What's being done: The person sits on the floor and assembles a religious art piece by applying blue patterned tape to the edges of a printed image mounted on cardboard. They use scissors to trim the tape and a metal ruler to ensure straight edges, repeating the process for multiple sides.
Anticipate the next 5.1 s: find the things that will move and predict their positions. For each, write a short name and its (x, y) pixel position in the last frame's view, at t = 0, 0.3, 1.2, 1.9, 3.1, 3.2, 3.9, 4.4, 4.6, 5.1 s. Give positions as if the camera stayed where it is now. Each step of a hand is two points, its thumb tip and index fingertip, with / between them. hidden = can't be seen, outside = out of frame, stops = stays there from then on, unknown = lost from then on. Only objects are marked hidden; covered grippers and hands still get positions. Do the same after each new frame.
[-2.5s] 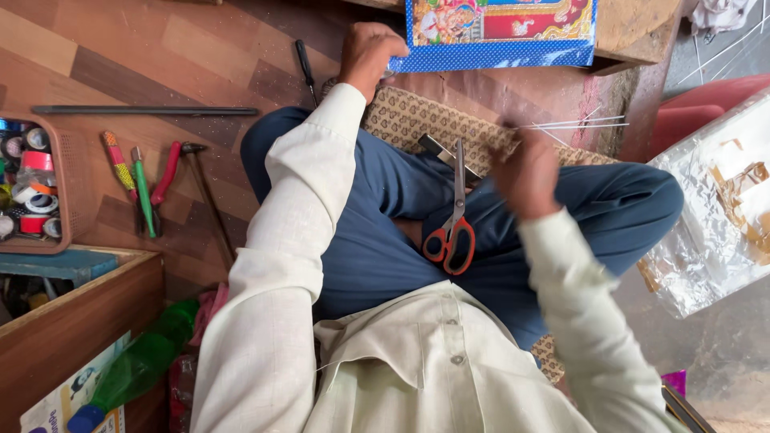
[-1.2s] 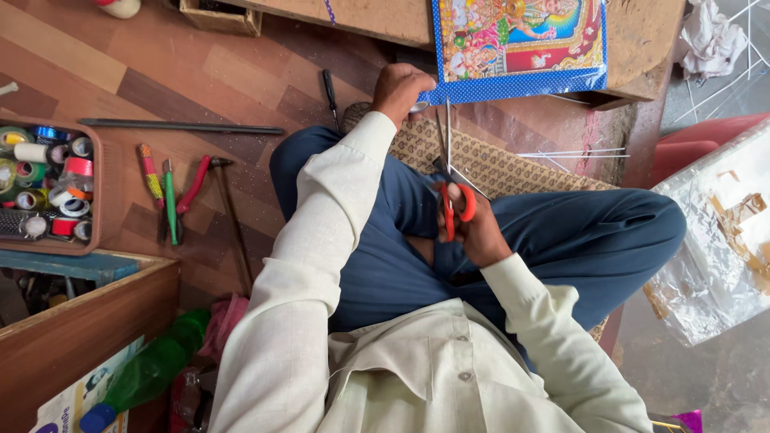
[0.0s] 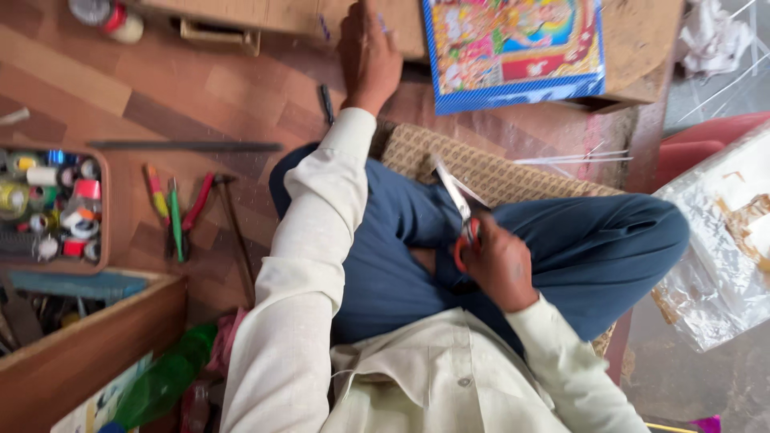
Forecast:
blue-edged religious picture board: (515, 42) (515, 42) (531, 33) (560, 62) (532, 119) (527, 118) (514, 110) (507, 111) (524, 112) (544, 118)
orange-handled scissors: (464, 216) (455, 223) (466, 235) stops
blue patterned tape roll: (377, 31) (366, 4) (362, 13) stops
left hand: (390, 37)/outside (382, 10)/outside (462, 72)/(464, 76) (492, 18)/outside (433, 72)/(434, 74) (435, 73)/(435, 78) (439, 73)/(439, 76) (388, 45)/(390, 45) (507, 119)/(513, 104) (502, 98)/(509, 95)
right hand: (462, 246)/(471, 220) (454, 234)/(455, 217) (514, 114)/(515, 107) (596, 88)/(603, 63) (610, 105)/(610, 113) (610, 103)/(612, 115) (503, 105)/(520, 98) (512, 85)/(526, 92) (519, 81)/(524, 81) (530, 110)/(532, 90)

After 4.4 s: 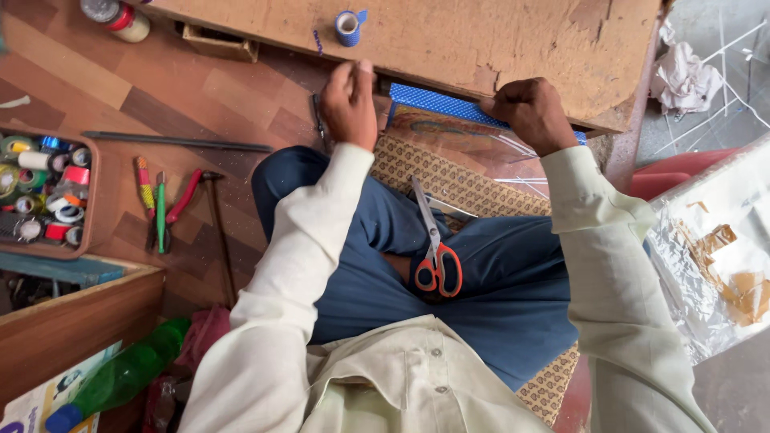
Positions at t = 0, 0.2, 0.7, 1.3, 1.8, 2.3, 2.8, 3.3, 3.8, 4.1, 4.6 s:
blue-edged religious picture board: (472, 126) (487, 127) (504, 133) (512, 140) (480, 128) (484, 130) (490, 133) (487, 130) (527, 103) (509, 93) (511, 123)
left hand: (367, 58)/(370, 59) (475, 134)/(480, 121) (473, 116)/(480, 114) (448, 107)/(448, 105) (423, 94)/(412, 69) (426, 80)/(389, 64) (414, 81)/(396, 67) (425, 78)/(396, 61) (447, 61)/(442, 49) (455, 31)/(450, 2) (437, 8)/(456, 4)
right hand: (485, 105)/(498, 112) (491, 101)/(496, 103) (498, 128)/(500, 110) (560, 136)/(565, 130) (561, 123)/(569, 120) (558, 123)/(568, 119) (555, 124)/(566, 121) (557, 123)/(570, 112) (594, 109)/(600, 100) (572, 114)/(559, 135) (573, 118)/(558, 118)

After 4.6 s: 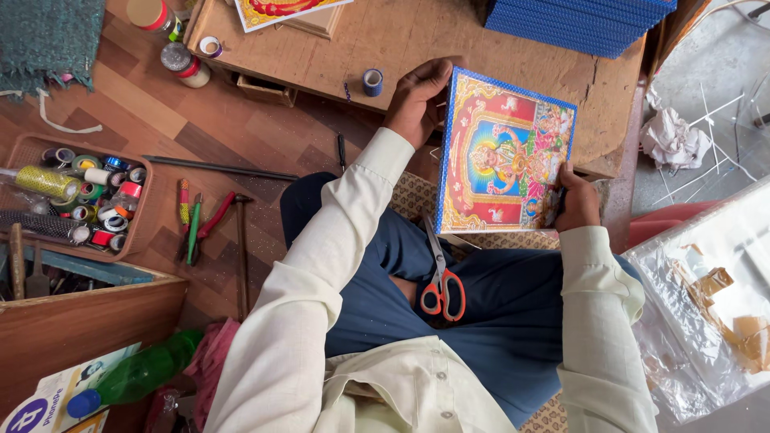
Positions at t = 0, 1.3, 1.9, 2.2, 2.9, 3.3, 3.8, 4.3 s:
blue-edged religious picture board: (505, 154) (483, 108) stops
blue patterned tape roll: (373, 82) (373, 82) (372, 82) (447, 153) (460, 192) (381, 163) (377, 153) (378, 153)
thin white paper strip: hidden (485, 166) (545, 180) stops
left hand: (445, 65)/(461, 63) (419, 137)/(423, 138) (379, 91)/(376, 71) (441, 168)/(446, 151) (469, 205)/(458, 202) (404, 174)/(382, 166) (397, 158)/(388, 152) (397, 158)/(389, 152)
right hand: (567, 163)/(553, 163) (538, 169)/(527, 167) (532, 191)/(538, 184) (493, 194)/(487, 182) (478, 195)/(477, 197) (537, 187)/(535, 196) (540, 183)/(536, 189) (541, 182)/(537, 188)

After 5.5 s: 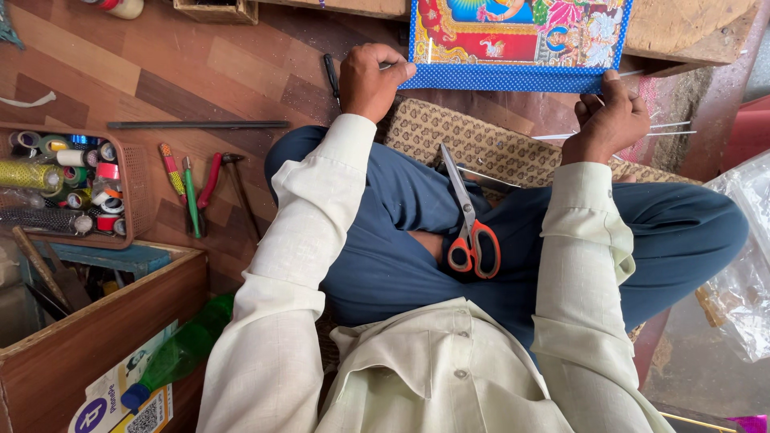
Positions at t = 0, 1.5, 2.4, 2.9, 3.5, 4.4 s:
orange-handled scissors: (469, 219) (469, 219) (469, 219) (469, 219) (456, 219) (447, 151)
blue patterned tape roll: (391, 72) (389, 84) (412, 85) (422, 87) stops
left hand: (412, 68)/(402, 67) (410, 68)/(406, 68) (438, 65)/(441, 66) (442, 64)/(442, 62) (436, 68)/(438, 70) (435, 66)/(438, 65)
right hand: (613, 73)/(614, 88) (621, 63)/(621, 62) (457, 163)/(464, 154) (464, 262)/(478, 229) (456, 240)/(446, 230) (438, 167)/(436, 158)

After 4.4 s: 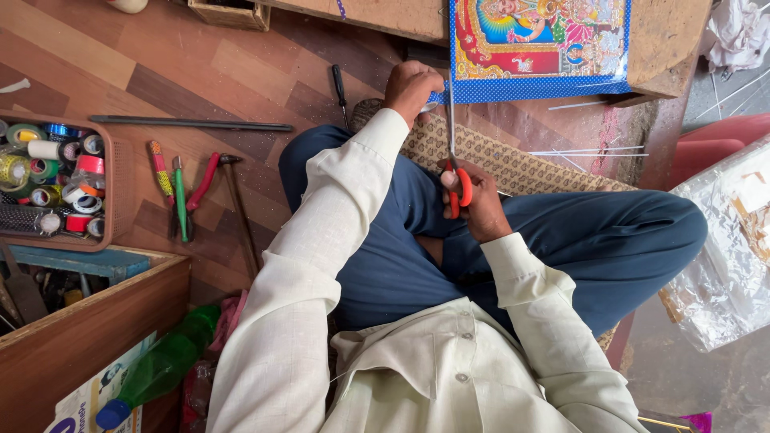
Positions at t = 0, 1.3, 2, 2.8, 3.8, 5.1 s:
blue-edged religious picture board: (540, 29) (540, 29) (566, 27) (525, 112) (554, 112) (525, 97)
orange-handled scissors: (452, 156) (455, 214) stops
blue patterned tape roll: (431, 101) hidden outside stops
right hand: (446, 170)/(439, 164) (457, 224)/(466, 197) (555, 65)/(553, 63) (546, 101)/(539, 89) (634, 105)/(631, 114) (542, 71)/(554, 79)

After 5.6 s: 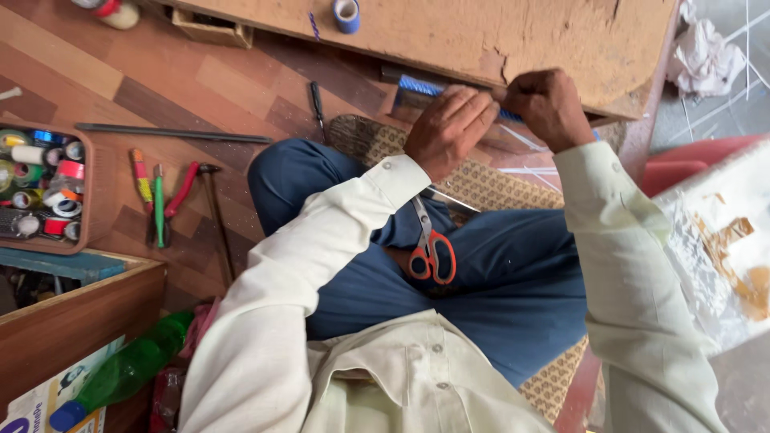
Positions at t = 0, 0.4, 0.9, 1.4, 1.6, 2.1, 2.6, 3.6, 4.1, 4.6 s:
blue-edged religious picture board: (503, 123) (501, 118) (487, 119) (489, 115) (497, 115) (504, 111) (484, 99) (511, 120) outside outside
left hand: (483, 118)/(492, 103) (481, 103)/(484, 102) (438, 80)/(438, 87) (418, 79)/(405, 53) (427, 64)/(423, 45) outside outside (554, 141)/(558, 132) outside outside
right hand: (499, 96)/(511, 103) (518, 99)/(519, 88) (556, 124)/(559, 116) (566, 120)/(575, 114) (578, 115)/(588, 106) (621, 118)/(593, 115) (579, 122)/(583, 111) (615, 126)/(566, 136) (677, 10)/outside outside

